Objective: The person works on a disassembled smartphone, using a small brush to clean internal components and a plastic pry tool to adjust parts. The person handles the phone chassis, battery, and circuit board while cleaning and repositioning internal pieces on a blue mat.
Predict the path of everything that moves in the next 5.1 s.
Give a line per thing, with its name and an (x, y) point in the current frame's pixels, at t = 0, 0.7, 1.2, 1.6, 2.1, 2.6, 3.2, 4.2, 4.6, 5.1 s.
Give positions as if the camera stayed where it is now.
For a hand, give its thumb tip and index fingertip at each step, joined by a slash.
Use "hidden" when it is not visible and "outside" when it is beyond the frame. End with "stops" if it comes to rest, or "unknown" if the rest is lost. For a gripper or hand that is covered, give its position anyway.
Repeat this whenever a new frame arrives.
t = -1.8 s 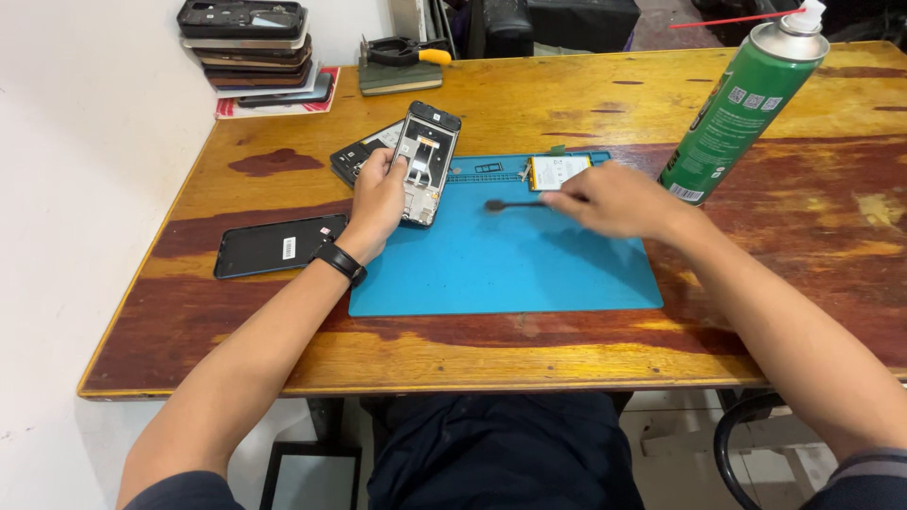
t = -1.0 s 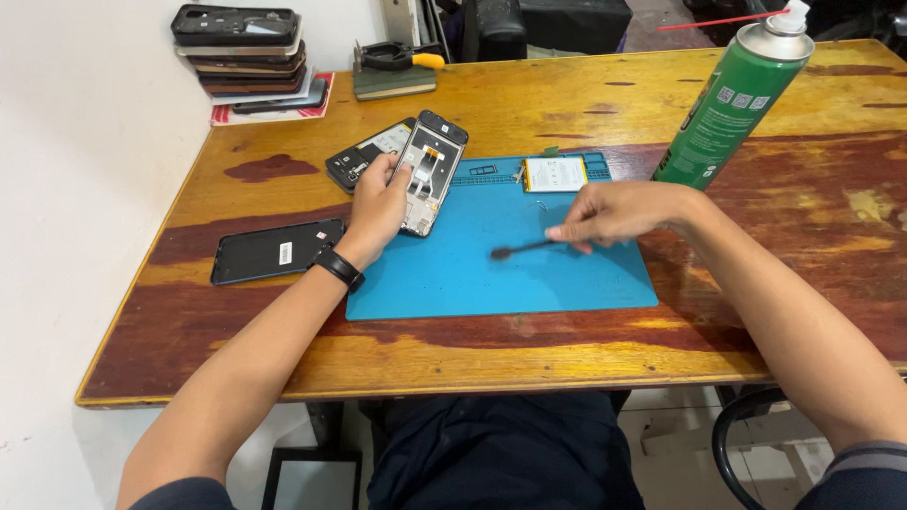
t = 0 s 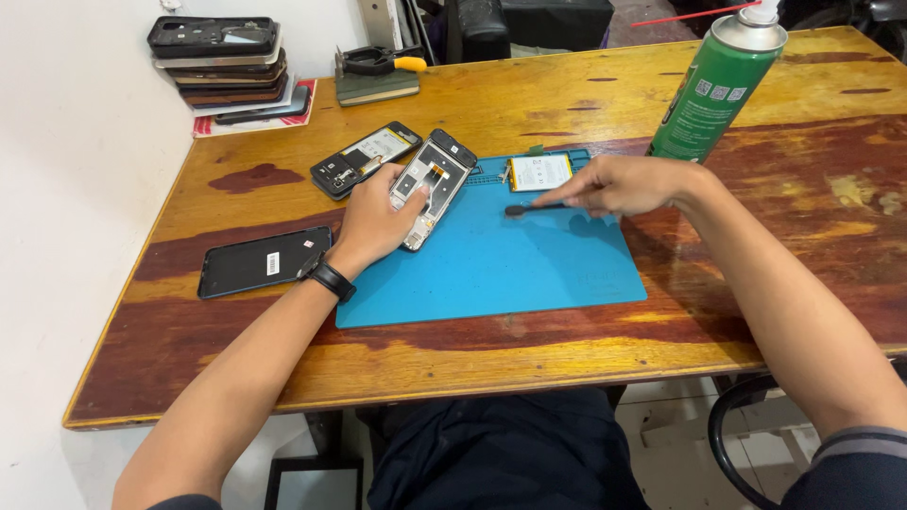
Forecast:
black toothbrush-style brush: (574, 204) (574, 244) (584, 215) (585, 227) (546, 241) (533, 238) (510, 224) (498, 260) (486, 259) (481, 273)
left hand: (426, 189)/(413, 174) (425, 190)/(414, 175) (427, 191)/(416, 175) (428, 191)/(418, 179) (424, 191)/(418, 181) (412, 182)/(413, 176) (395, 173)/(397, 171) (400, 178)/(402, 176) stops
right hand: (578, 209)/(537, 208) (573, 247)/(584, 259) (581, 213)/(598, 227) (579, 227)/(598, 243) (546, 241)/(560, 254) (531, 237)/(546, 250) (503, 227)/(489, 216) (514, 265)/(466, 265) (490, 267)/(447, 260) (500, 280)/(449, 272)

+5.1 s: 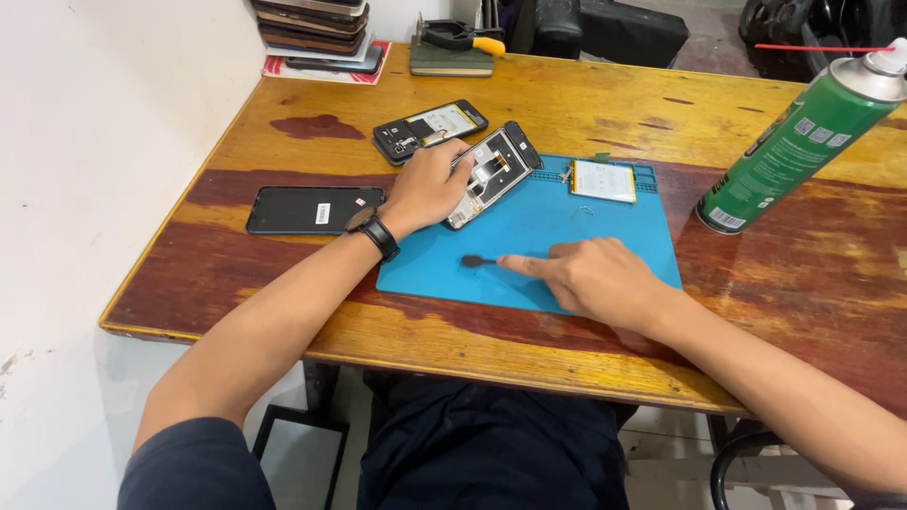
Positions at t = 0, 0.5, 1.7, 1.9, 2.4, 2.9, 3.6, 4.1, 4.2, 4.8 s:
black toothbrush-style brush: (536, 266) (519, 273) (513, 252) (487, 224) (441, 229) (455, 233) (484, 221) (503, 180) (510, 196) (531, 205)
opened phone chassis with silver inner frame: (488, 174) (486, 174) (486, 175) (485, 175) (493, 168) (492, 176) (481, 178) (473, 185) (466, 180) (461, 183)
left hand: (472, 156)/(471, 156) (470, 158)/(469, 156) (472, 157)/(466, 162) (470, 159)/(469, 160) (465, 175)/(460, 164) (474, 166)/(472, 161) (475, 168)/(469, 170) (477, 163)/(475, 158) (464, 160)/(455, 157) (462, 159)/(443, 167)
right hand: (553, 278)/(503, 259) (531, 282)/(483, 267) (515, 261)/(510, 246) (487, 227)/(485, 214) (431, 226)/(439, 222) (445, 231)/(468, 227) (479, 226)/(505, 219) (487, 185)/(509, 186) (499, 206)/(520, 203) (519, 209)/(546, 211)

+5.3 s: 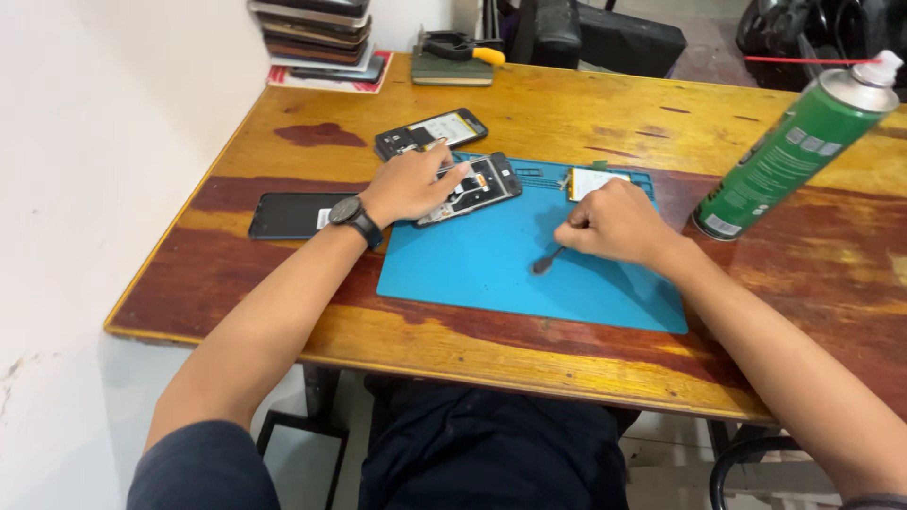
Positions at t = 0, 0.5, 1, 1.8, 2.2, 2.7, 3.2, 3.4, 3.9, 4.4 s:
black toothbrush-style brush: (578, 231) (614, 221) (617, 218) (590, 229) (581, 230) (596, 220) (612, 229) (635, 228) (639, 241) (621, 210)
right hand: (564, 232)/(576, 232) (599, 226)/(612, 225) (603, 218)/(619, 222) (579, 230)/(589, 232) (573, 230)/(587, 234) (584, 223)/(595, 224) (599, 237)/(622, 235) (621, 237)/(649, 238) (623, 252)/(654, 251) (598, 209)/(614, 212)

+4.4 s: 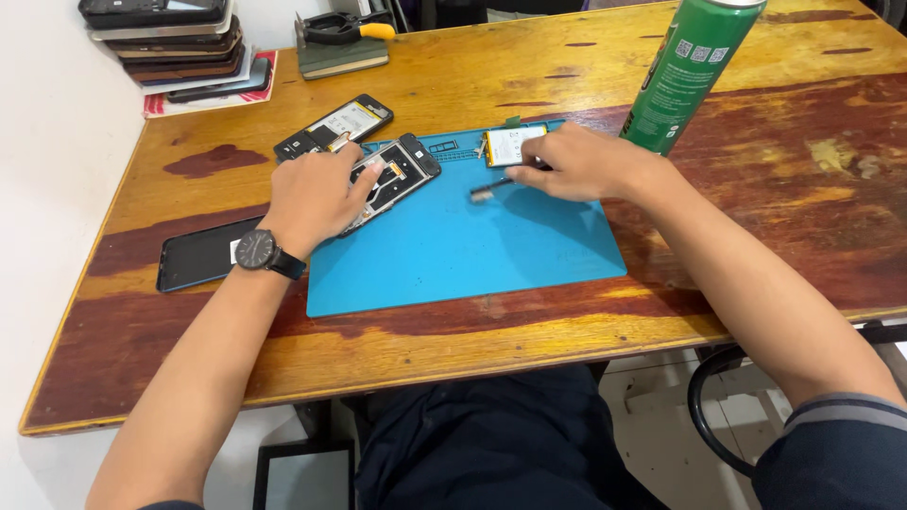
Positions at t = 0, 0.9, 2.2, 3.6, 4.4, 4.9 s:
black toothbrush-style brush: (539, 170) (522, 150) (518, 200) (491, 189) (535, 162) (486, 175)
left hand: (377, 167)/(356, 165) (406, 182)/(383, 173) (395, 173)/(381, 178) (399, 177)/(384, 178) (402, 184)/(385, 182) (403, 184)/(386, 180)
right hand: (514, 175)/(534, 172) (502, 132)/(510, 155) (500, 186)/(507, 193) (475, 168)/(480, 181) (516, 141)/(526, 157) (477, 149)/(485, 166)

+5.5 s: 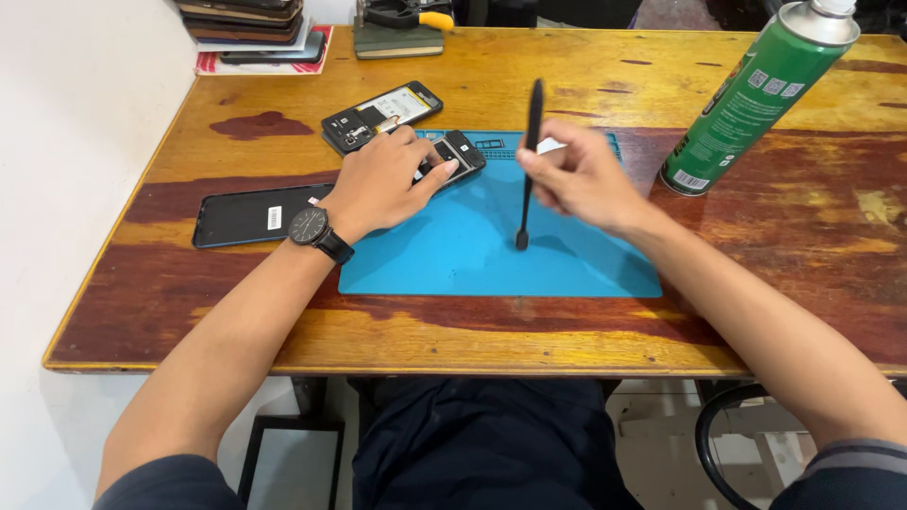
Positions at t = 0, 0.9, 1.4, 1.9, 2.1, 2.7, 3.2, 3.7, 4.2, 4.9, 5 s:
black toothbrush-style brush: (530, 164) (535, 200) (539, 228) (508, 218) (521, 230) (536, 227) (556, 224) (572, 242) (576, 234) (584, 252) (581, 260)
left hand: (451, 172)/(433, 169) (451, 164)/(440, 158) (465, 256)/(463, 245) (438, 243)/(430, 229) (459, 268)/(447, 253) (473, 260)/(466, 244) (494, 245)/(491, 231) (507, 244)/(504, 235) (507, 232)/(507, 220) (438, 151)/(421, 151) (439, 154)/(421, 155)
right hand: (519, 155)/(517, 162) (529, 206)/(503, 189) (550, 235)/(506, 231) (532, 224)/(479, 217) (538, 233)/(494, 233) (543, 232)/(510, 229) (567, 235)/(533, 225) (583, 254)/(568, 242) (533, 225)/(519, 214) (538, 254)/(530, 243) (529, 262)/(522, 252)

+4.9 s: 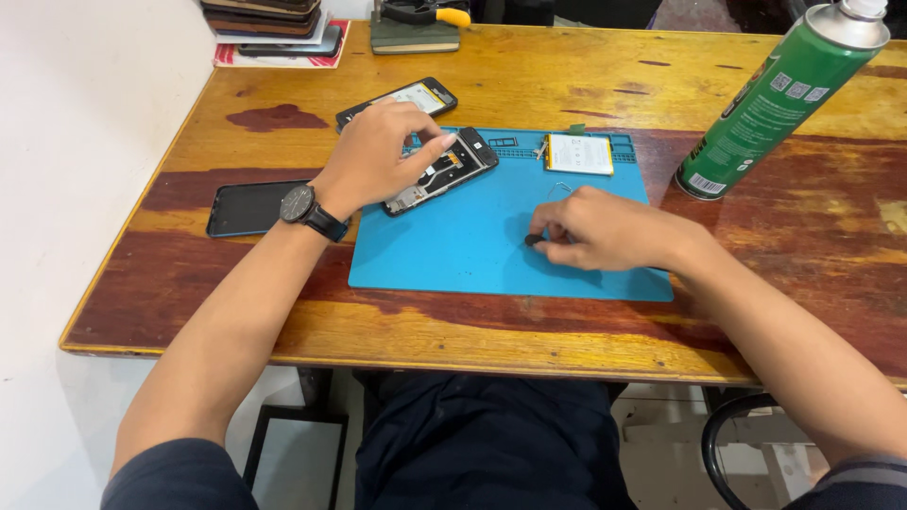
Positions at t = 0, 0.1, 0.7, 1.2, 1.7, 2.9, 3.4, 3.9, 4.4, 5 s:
black toothbrush-style brush: (595, 249) (592, 258) (563, 259) (541, 250) (531, 239) (487, 235) (501, 237) (579, 226) (582, 227) (565, 240)
left hand: (450, 144)/(433, 144) (451, 147)/(433, 149) (453, 157)/(438, 155) (454, 165)/(439, 160) (456, 162)/(440, 160) (447, 149)/(433, 147) (454, 172)/(441, 159) (458, 175)/(444, 164) stops
right hand: (548, 250)/(540, 239) (539, 258)/(532, 248) (506, 257)/(500, 241) (493, 252)/(485, 233) (490, 257)/(471, 237) (494, 280)/(447, 279) (507, 283)/(464, 285) (533, 239)/(524, 229) (529, 228)/(523, 214) (506, 242)/(501, 230)

